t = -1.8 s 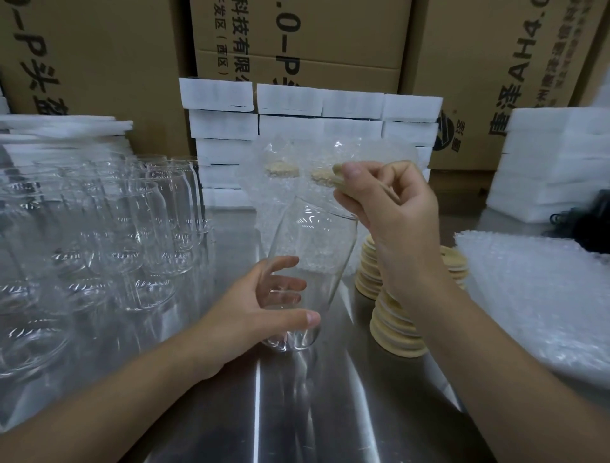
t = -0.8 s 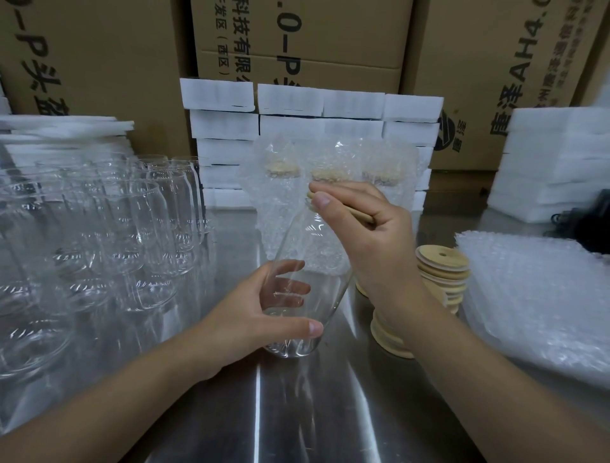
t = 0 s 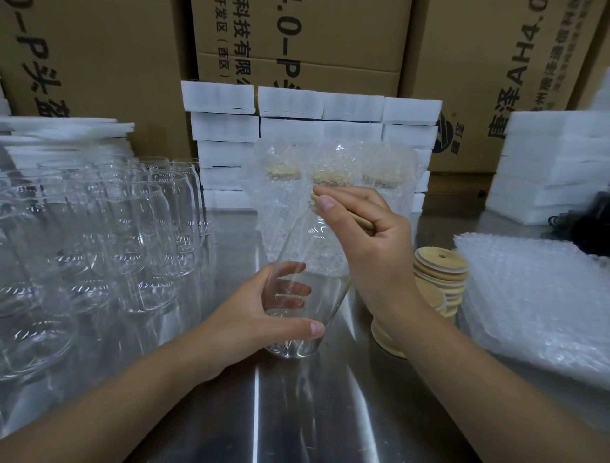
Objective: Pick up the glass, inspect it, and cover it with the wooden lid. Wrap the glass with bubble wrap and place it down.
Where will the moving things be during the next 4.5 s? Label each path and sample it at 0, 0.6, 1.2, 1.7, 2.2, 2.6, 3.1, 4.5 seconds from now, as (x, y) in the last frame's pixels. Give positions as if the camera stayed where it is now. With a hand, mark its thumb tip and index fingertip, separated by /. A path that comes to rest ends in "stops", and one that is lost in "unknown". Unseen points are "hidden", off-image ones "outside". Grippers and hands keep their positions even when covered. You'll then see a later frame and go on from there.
clear drinking glass: (313, 281) (311, 281) (307, 281) (309, 282) (299, 267) (276, 239) (236, 213) (250, 224)
round wooden lid: (343, 211) (340, 215) (336, 213) (332, 212) (314, 193) (276, 159) (230, 131) (244, 143)
bubble wrap bag: (541, 294) (541, 294) (541, 294) (541, 294) (547, 295) (487, 233) (308, 330) (318, 302)
left hand: (318, 338)/(308, 265) (318, 338)/(307, 266) (314, 338)/(306, 268) (311, 335)/(306, 267) (305, 316)/(298, 251) (294, 287)/(276, 225) (279, 255)/(225, 194) (289, 265)/(242, 208)
right hand: (325, 202)/(316, 185) (320, 202)/(314, 187) (319, 203)/(307, 191) (410, 183)/(398, 199) (502, 276)/(520, 271) (441, 172)/(437, 184) (283, 275)/(280, 280) (297, 307)/(301, 329)

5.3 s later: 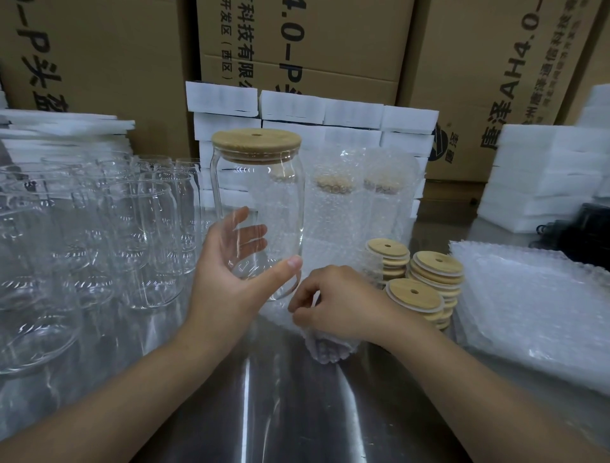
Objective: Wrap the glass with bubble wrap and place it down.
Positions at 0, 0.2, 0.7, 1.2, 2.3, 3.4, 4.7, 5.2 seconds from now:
clear drinking glass: (259, 221) (256, 221) (273, 233) (270, 232) (300, 245) (315, 247) (313, 230) (282, 254)
round wooden lid: (256, 142) (250, 142) (273, 159) (269, 155) (316, 183) (325, 183) (342, 160) (282, 189)
bubble wrap bag: (322, 304) (316, 305) (307, 306) (307, 306) (312, 286) (322, 285) (329, 291) (313, 300)
left hand: (300, 264)/(254, 206) (297, 265)/(253, 204) (302, 278)/(267, 217) (298, 277)/(269, 217) (315, 300)/(271, 219) (317, 316)/(293, 254) (316, 314)/(286, 223) (311, 283)/(259, 205)
right hand: (289, 310)/(285, 310) (274, 332)/(277, 290) (299, 286)/(283, 244) (310, 292)/(307, 295) (302, 262)/(304, 224) (289, 246)/(331, 210) (306, 242)/(313, 200) (288, 262)/(282, 216)

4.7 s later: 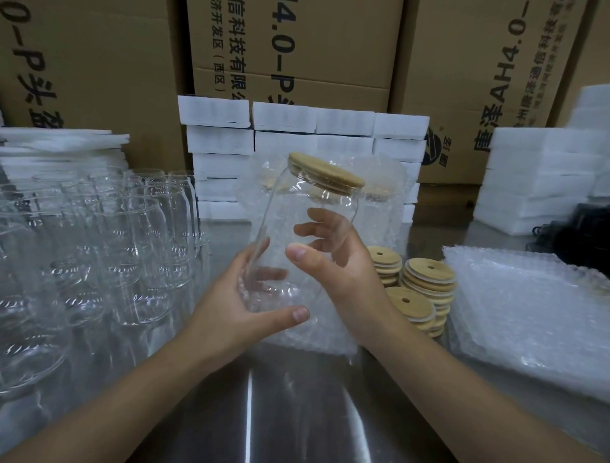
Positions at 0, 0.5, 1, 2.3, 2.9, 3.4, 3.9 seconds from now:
clear drinking glass: (299, 242) (269, 268) (290, 247) (274, 270) (295, 261) (273, 185) (225, 192)
round wooden lid: (326, 172) (267, 202) (302, 176) (277, 196) (306, 192) (283, 111) (218, 152)
bubble wrap bag: (305, 310) (294, 318) (290, 286) (269, 245) (296, 241) (276, 175) (221, 183)
left hand: (303, 328)/(275, 235) (295, 298)/(246, 219) (278, 296)/(263, 229) (263, 263)/(241, 212) (308, 329)/(291, 263) (296, 328)/(278, 286) (304, 336)/(300, 314)
right hand: (290, 256)/(300, 212) (273, 277)/(270, 228) (274, 285)/(302, 205) (258, 311)/(284, 232) (273, 267)/(332, 183) (240, 145)/(296, 99) (192, 177)/(233, 139)

